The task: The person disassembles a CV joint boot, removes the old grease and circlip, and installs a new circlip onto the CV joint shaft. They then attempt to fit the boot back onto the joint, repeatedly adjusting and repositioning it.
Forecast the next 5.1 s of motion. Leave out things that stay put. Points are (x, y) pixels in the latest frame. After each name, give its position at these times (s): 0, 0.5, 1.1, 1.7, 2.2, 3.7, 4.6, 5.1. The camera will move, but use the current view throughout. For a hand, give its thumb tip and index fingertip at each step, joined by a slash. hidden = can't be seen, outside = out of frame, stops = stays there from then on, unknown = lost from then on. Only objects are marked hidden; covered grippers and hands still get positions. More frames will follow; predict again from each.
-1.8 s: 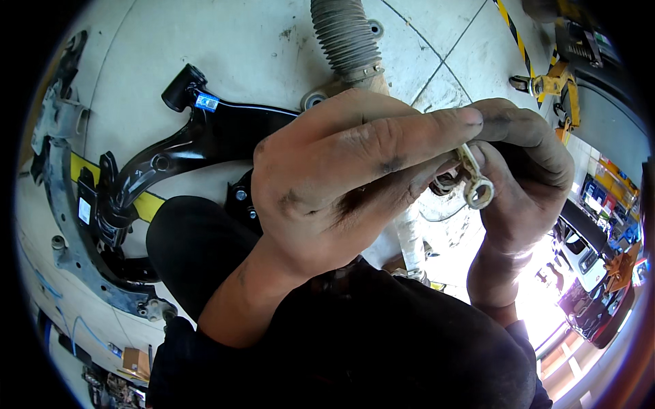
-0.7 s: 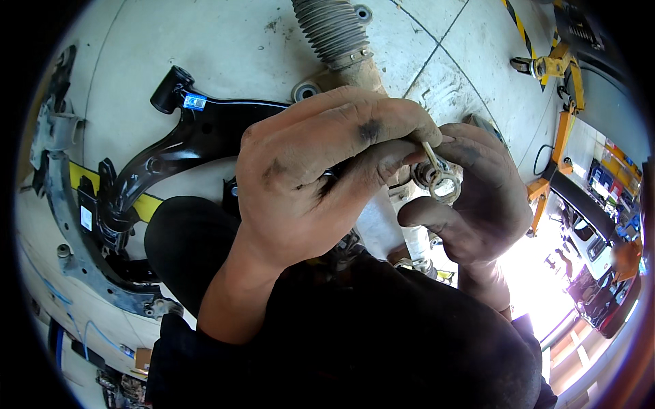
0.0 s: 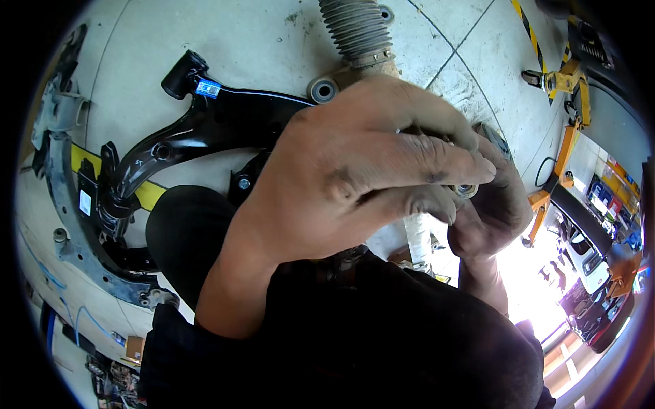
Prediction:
small cream plastic ring clip with a tab: (466, 190) (463, 185) hidden hidden hidden (438, 153) (442, 164) (437, 159)
left hand: (440, 196)/(470, 161) (443, 217)/(472, 168) (488, 194)/(490, 175) (469, 165)/(467, 182) (465, 133)/(467, 172) (487, 180)/(460, 140) (465, 191)/(460, 150) (416, 117)/(456, 130)
right hand: (429, 192)/(460, 155) (439, 208)/(453, 145) (444, 230)/(421, 137) (443, 225)/(412, 139) (482, 170)/(403, 112) (441, 165)/(411, 145) (451, 192)/(416, 175) (451, 161)/(406, 125)

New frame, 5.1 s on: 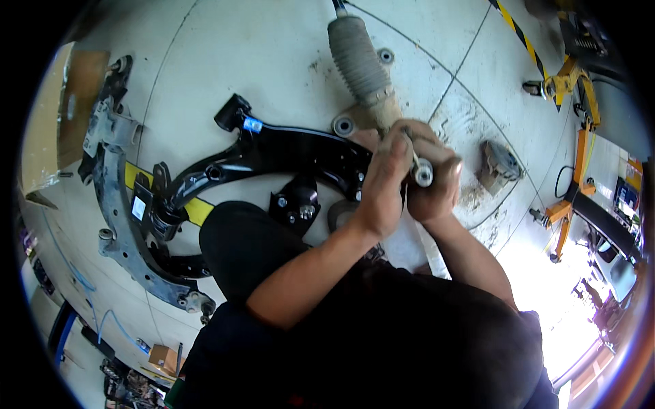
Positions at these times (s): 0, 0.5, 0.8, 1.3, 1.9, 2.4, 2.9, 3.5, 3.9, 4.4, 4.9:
small cream plastic ring clip with a tab: (421, 170) (423, 177) (424, 189) (417, 162) (406, 138) (463, 195) (427, 185) (426, 181) (440, 191) (414, 169) hidden
left hand: (393, 140)/(437, 146) (426, 146)/(438, 158) (440, 166)/(439, 172) (413, 154)/(429, 131) (431, 164)/(439, 126) (441, 207)/(451, 174) (410, 218)/(437, 180) (418, 202)/(437, 182) (441, 204)/(460, 180) (435, 227)/(435, 221) (410, 176)/(408, 182)
right hand: (426, 168)/(401, 148) (418, 160)/(396, 140) (401, 171)/(388, 148) (441, 141)/(423, 131) (414, 195)/(446, 158) (407, 174)/(407, 153) (401, 173)/(398, 159) (403, 168)/(402, 155) (407, 173)/(408, 159) (394, 166)/(396, 150) (495, 161)/(517, 155)

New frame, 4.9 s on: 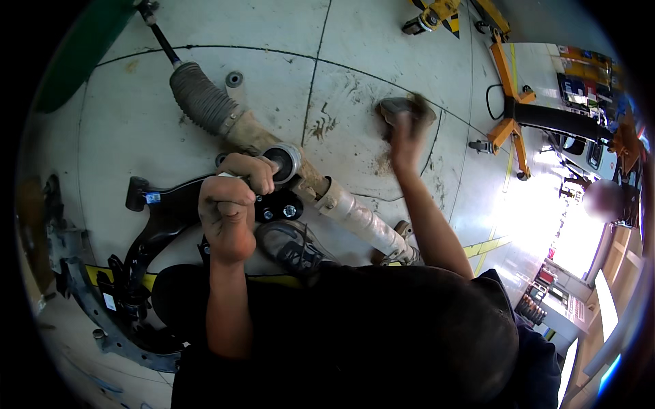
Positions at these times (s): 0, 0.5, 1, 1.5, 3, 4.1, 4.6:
oval grey rubber boot with dusty housing: (402, 113) (405, 114) (404, 105) (394, 110) (264, 19) (471, 55) (322, 111)
left hand: (241, 195)/(246, 201) (229, 209)/(253, 199) (231, 212)/(255, 204) (274, 212)/(255, 169) (279, 163)/(279, 156) (299, 138)/(289, 132) (198, 172)/(194, 126)
right hand: (391, 118)/(415, 99) (391, 127)/(404, 122) (383, 139)/(390, 118) (384, 151)/(393, 127) (319, 15)/(270, 22) (523, 107)/(430, 23) (416, 133)/(385, 51)

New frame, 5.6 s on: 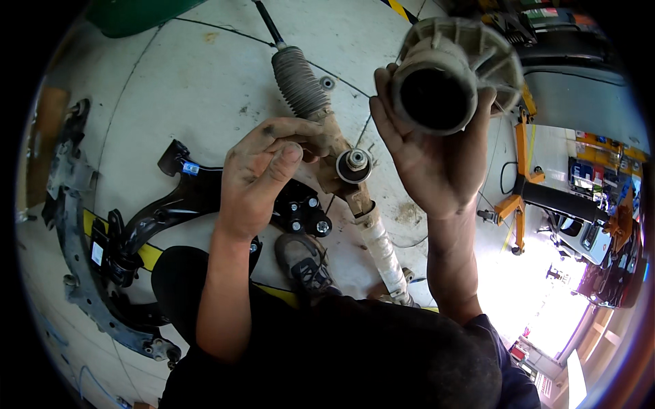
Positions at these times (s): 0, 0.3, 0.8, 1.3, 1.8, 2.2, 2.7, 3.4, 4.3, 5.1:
oval grey rubber boot with dusty housing: (455, 74) (440, 116) (352, 159) (373, 175) (374, 174) (377, 181) (362, 173) (354, 165) (325, 163) (359, 151)
left hand: (299, 145)/(316, 127) (304, 148)/(312, 124) (299, 202)/(284, 90) (336, 182)/(310, 110) (358, 190)/(315, 117) (354, 182)/(319, 120) (352, 173)/(312, 115) (366, 165)/(348, 82) (337, 195)/(278, 68) (358, 211)/(336, 107)
right hand: (491, 97)/(419, 58) (404, 183)/(414, 91) (375, 201)/(366, 148) (388, 206)/(374, 153) (381, 203)/(363, 151) (386, 219)/(371, 173) (372, 214)/(356, 154) (441, 216)/(455, 216) (439, 222)/(452, 218) (448, 219)/(457, 217)

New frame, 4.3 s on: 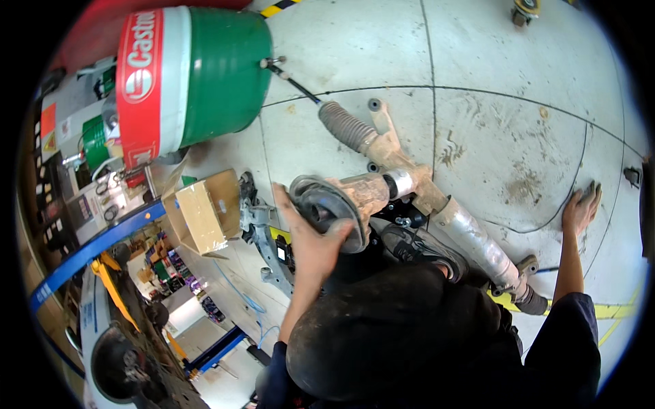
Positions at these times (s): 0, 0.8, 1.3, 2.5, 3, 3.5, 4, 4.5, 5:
oval grey rubber boot with dusty housing: (336, 208) (351, 193) (353, 200) (338, 206) (361, 199) (352, 205) (346, 207) (340, 211) (298, 219)
left hand: (358, 221)/(279, 182) (383, 226)/(317, 180) (378, 230)/(320, 181) (304, 178)/(333, 194) (301, 180)/(330, 197) (295, 184)/(321, 204) (295, 187)/(316, 209) (291, 190)/(311, 212) (255, 228)/(263, 210)
right hand: (581, 190)/(596, 182) (594, 184)/(605, 178) (598, 186)/(608, 180) (461, 165)/(461, 128) (405, 236)/(380, 186) (396, 242)/(374, 177) (377, 253)/(374, 175) (379, 255)/(359, 176) (315, 270)/(269, 204)

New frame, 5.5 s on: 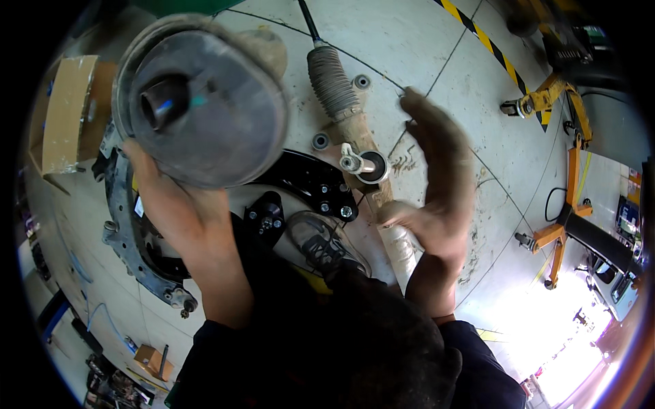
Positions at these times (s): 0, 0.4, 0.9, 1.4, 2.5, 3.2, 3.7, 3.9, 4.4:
oval grey rubber boot with dusty housing: (203, 102) (444, 159) (435, 169) (264, 141) (312, 139) (353, 165) (390, 182) (389, 186) (392, 176)
left hand: (128, 152)/(154, 106) (414, 256)/(407, 205) (353, 227)/(294, 105) (327, 196)/(249, 102) (348, 187)/(321, 127) (355, 199)/(344, 149) (364, 224)/(371, 182) (364, 228)/(373, 189) (365, 212)/(374, 182)
right hand: (365, 236)/(425, 102) (503, 180)/(508, 121) (468, 94)/(425, 58) (508, 59)/(418, 2) (369, 211)/(392, 188) (369, 216)/(391, 191) (384, 214)/(401, 192) (389, 208)/(406, 188) (416, 183)/(430, 168)

